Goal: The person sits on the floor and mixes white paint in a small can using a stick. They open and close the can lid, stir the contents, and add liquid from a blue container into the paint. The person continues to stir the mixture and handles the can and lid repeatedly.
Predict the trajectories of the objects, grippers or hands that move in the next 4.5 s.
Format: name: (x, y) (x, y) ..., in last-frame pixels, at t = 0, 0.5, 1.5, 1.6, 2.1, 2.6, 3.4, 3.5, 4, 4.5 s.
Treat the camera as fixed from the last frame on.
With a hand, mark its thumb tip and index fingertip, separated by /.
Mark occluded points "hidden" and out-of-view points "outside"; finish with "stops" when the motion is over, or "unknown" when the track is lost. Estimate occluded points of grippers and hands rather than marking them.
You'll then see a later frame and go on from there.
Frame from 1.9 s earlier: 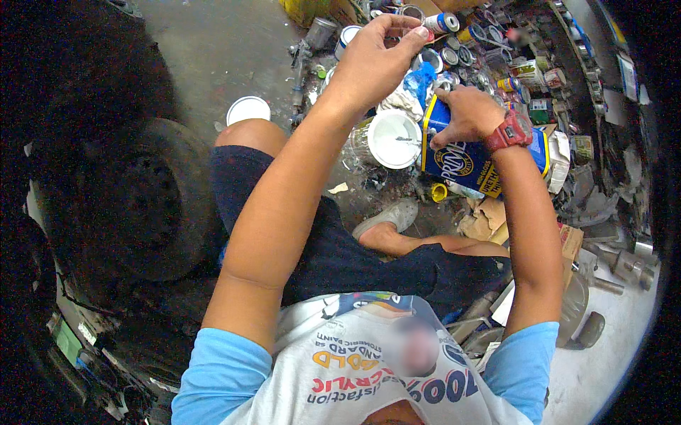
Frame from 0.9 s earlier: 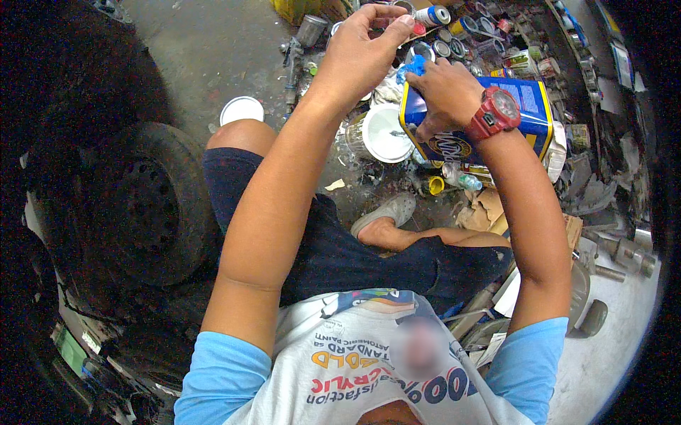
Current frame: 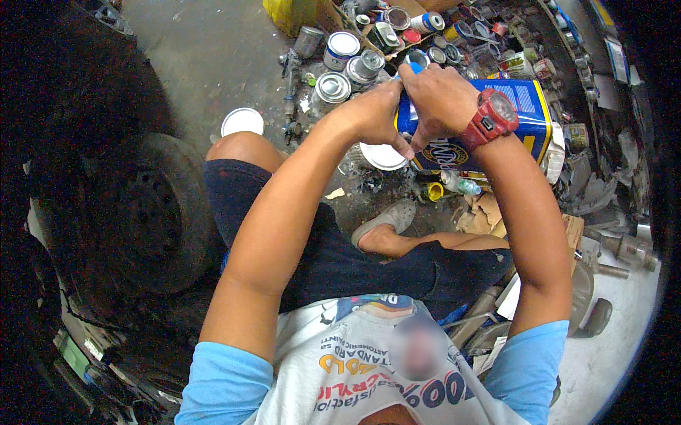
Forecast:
blue Prime thinner can with red sticker: (473, 127) (453, 130) (457, 117) (456, 115) (451, 105) (451, 107) (446, 118) (443, 118) (468, 128) (491, 10)
left hand: (407, 160)/(410, 80) (401, 147)/(399, 85) (414, 148)/(394, 76) (414, 146)/(392, 75) (414, 138)/(389, 69) (413, 141)/(388, 70) (404, 148)/(383, 70) (403, 149)/(378, 56) (357, 36)/outside outside
right hand: (420, 137)/(413, 79) (460, 135)/(441, 64) (470, 90)/(459, 75) (471, 85)/(462, 75) (468, 83)/(457, 62) (471, 109)/(457, 67) (457, 110)/(441, 70) (459, 131)/(440, 71) (480, 151)/(493, 98) (487, 22)/(485, 20)

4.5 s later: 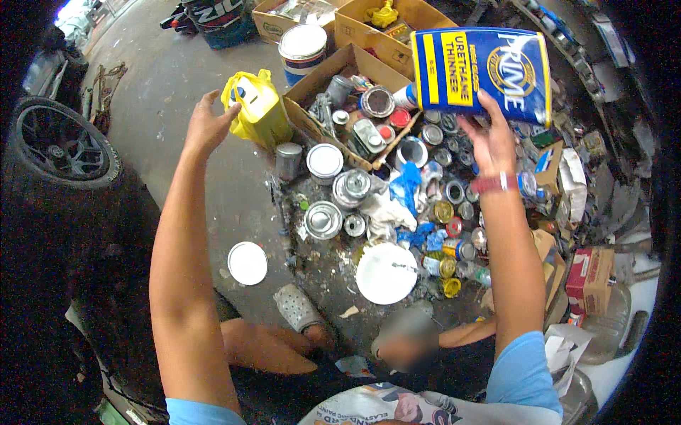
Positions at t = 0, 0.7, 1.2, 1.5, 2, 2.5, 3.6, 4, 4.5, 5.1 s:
blue Prime thinner can with silver top: (259, 108) (243, 116) (336, 182) (447, 269) (566, 375) (482, 343) (451, 334) (449, 332) (447, 336) (455, 337)
yellow plastic bag: (259, 114) (244, 118) (333, 184) (440, 269) (562, 378) (487, 352) (461, 330) (462, 308) (459, 326) (469, 330)
blue screw cap: (243, 93) (216, 98) (314, 158) (458, 259) (587, 371) hidden (466, 325) (466, 324) (466, 323) (472, 328)
left hand: (238, 105)/(214, 92) (204, 80)/(206, 84) unknown
right hand: (480, 96)/(477, 90) (435, 200)/(431, 176) (569, 293)/(567, 268) (581, 387)/(594, 350) (555, 417)/(564, 402) (508, 378)/(507, 372) (458, 358)/(463, 360) (465, 330)/(478, 320) (464, 332)/(475, 320) (471, 334)/(483, 327)

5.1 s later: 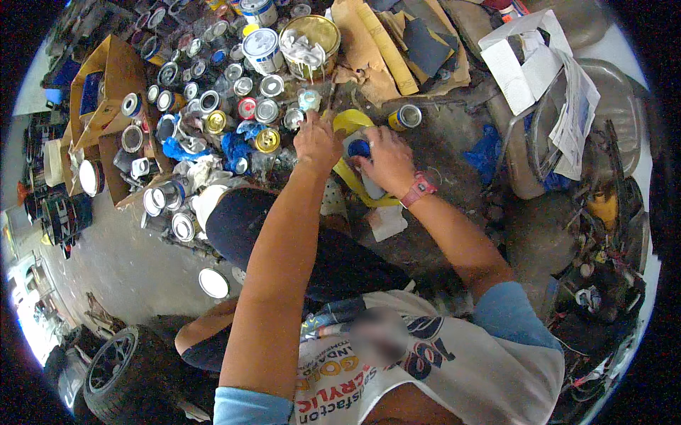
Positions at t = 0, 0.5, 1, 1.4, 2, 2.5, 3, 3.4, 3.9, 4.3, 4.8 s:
blue Prime thinner can with silver top: (370, 166) (374, 167) (369, 168) (369, 168) (387, 158) (438, 129) (360, 117) (355, 146) (364, 148) (363, 146) (373, 144)
yellow plastic bag: (354, 154) (367, 175) (358, 166) (362, 164) (351, 178) (405, 199) (446, 207) stops
blue screw cap: (359, 149) (361, 146) (358, 153) (358, 153) (388, 154) (458, 104) (360, 105) (351, 133) (349, 135) (349, 133) hidden
left hand: (341, 134)/(333, 118) (366, 154)/(361, 130) (361, 122)/(352, 125) (339, 123)/(331, 145) (349, 122)/(355, 144) (399, 211)/(389, 203) (370, 180)/(362, 174) (354, 141)/(353, 118) (348, 145)/(347, 123) (349, 143)/(343, 120) (357, 135)/(352, 126)
right hand: (364, 155)/(367, 135) (403, 166)/(390, 168) (382, 163)/(383, 159) (402, 168)/(407, 162) (386, 189)/(413, 128) (453, 152)/(476, 73) (364, 134)/(373, 87) (356, 155)/(373, 118) (394, 132)/(409, 110) (394, 128)/(412, 110) (367, 182)/(388, 147)

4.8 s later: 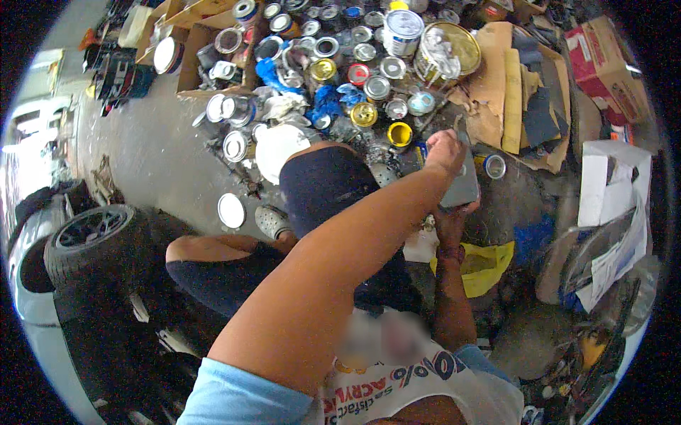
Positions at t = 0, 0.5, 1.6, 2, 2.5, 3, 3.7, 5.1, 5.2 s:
left hand: (445, 158)/(445, 147) (449, 163)/(452, 150) (454, 159)/(455, 149) (455, 158)/(452, 154) (463, 160)/(462, 156) (461, 163)/(463, 158) (463, 164)/(466, 157) (466, 152)/(458, 146) (483, 144)/(468, 137)
right hand: (428, 204)/(462, 184) (486, 176)/(505, 162) unknown

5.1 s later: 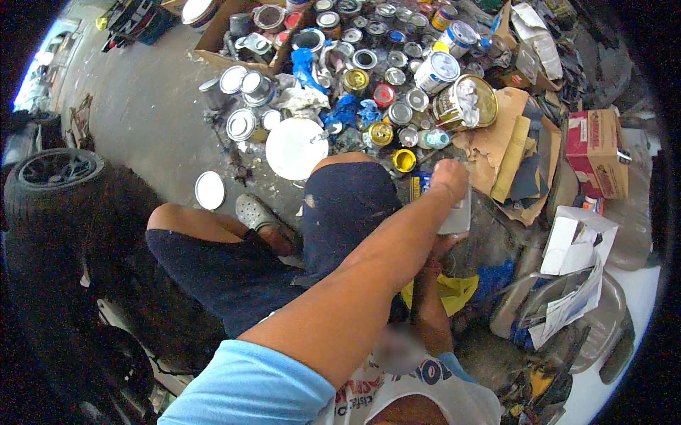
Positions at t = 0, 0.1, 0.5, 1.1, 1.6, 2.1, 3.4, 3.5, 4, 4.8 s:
blue Prime thinner can with silver top: (444, 200) (444, 202) (477, 185) (398, 114) (359, 134) (365, 139) (366, 143) (364, 140) (364, 140) (409, 109)
blue screw cap: hidden hidden (283, 52) (176, 130) (173, 129) (181, 125) (185, 129) (184, 127) (184, 128) (194, 127)
left hand: (462, 192)/(456, 185) (483, 189)/(470, 180) (297, 65)/(274, 54) (183, 130)/(170, 127) (179, 132)/(166, 125) (189, 126)/(172, 114) (192, 131)/(178, 120) (193, 130)/(177, 119) (193, 131)/(175, 119) (202, 130)/(188, 118)
right hand: (426, 222)/(458, 219) (432, 220)/(468, 220) (469, 216)/(521, 195) (415, 141)/(425, 53) (366, 151)/(360, 72) (369, 159)/(361, 85) (371, 159)/(352, 86) (368, 157)/(348, 83) (368, 157)/(347, 83) (435, 139)/(462, 65)

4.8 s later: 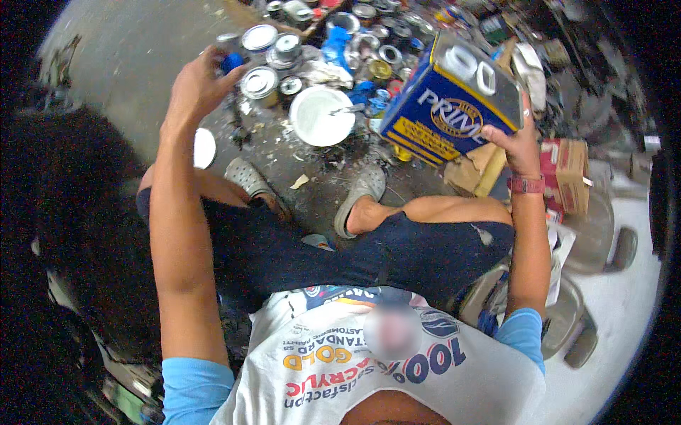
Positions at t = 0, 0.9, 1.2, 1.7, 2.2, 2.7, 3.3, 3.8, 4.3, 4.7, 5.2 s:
blue Prime thinner can with silver top: (452, 104) (466, 185) (450, 183) (450, 185) (440, 171) (440, 171) hidden hidden hidden hidden hidden
blue screw cap: (232, 64) (395, 52) (485, 161) hidden hidden hidden hidden hidden hidden hidden hidden
paint stirring stick: (343, 110) (343, 110) (343, 110) (343, 110) (343, 110) (333, 114) (333, 127) (338, 105) (317, 124) (327, 109) (331, 106)
left hand: (243, 68)/(225, 53) (395, 71)/(393, 45) (479, 166)/(486, 151) (460, 175)/(457, 174) (506, 126)/(500, 90) (231, 108)/(219, 81) (219, 91)/(204, 69) (224, 93)/(207, 69) (229, 98)/(216, 72) (236, 102)/(220, 75) (238, 105)/(220, 79)
right hand: (481, 130)/(503, 85) (459, 196)/(489, 203) (433, 186)/(462, 204) (425, 209)/(448, 222) (485, 167)/(497, 156) (334, 109)/(338, 109) (330, 125)/(334, 127) (337, 106)/(338, 104) (320, 122)/(323, 125) (329, 109)/(328, 109) (332, 108)/(332, 108)

